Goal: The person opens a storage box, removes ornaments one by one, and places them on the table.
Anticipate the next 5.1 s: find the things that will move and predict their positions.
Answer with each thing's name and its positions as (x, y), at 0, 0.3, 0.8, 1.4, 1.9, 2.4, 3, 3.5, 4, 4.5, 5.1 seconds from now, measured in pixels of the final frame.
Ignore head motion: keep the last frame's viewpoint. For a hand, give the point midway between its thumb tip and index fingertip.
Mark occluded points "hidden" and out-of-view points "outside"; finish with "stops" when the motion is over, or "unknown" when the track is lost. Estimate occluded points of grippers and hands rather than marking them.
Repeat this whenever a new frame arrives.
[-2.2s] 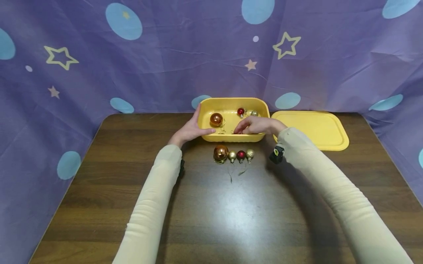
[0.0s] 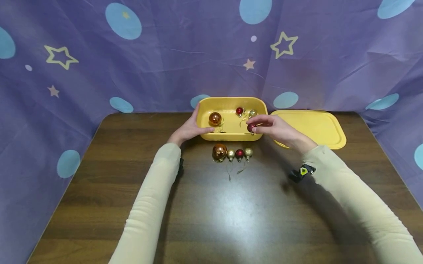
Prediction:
small dark red ball ornament: (252, 128) (252, 137) (256, 151) (260, 151) (258, 153) stops
right hand: (244, 127) (245, 137) (248, 151) (251, 149) (251, 152) (254, 150) (259, 135) (246, 124) (229, 123) (223, 116) (215, 117)

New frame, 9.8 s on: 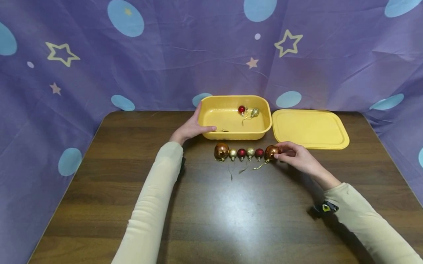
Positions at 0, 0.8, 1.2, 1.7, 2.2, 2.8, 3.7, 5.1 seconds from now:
right hand: (271, 151) (270, 150) (273, 145) (270, 128) (253, 118) (234, 127) (214, 130) (237, 125)

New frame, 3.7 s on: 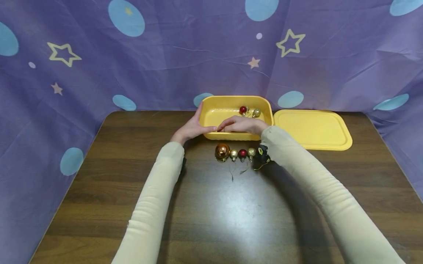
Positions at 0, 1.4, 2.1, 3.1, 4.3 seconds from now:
small dark red ball ornament: hidden (247, 126) (258, 142) (270, 158) (265, 168)
right hand: (215, 130) (239, 125) (251, 143) (264, 159) (261, 168)

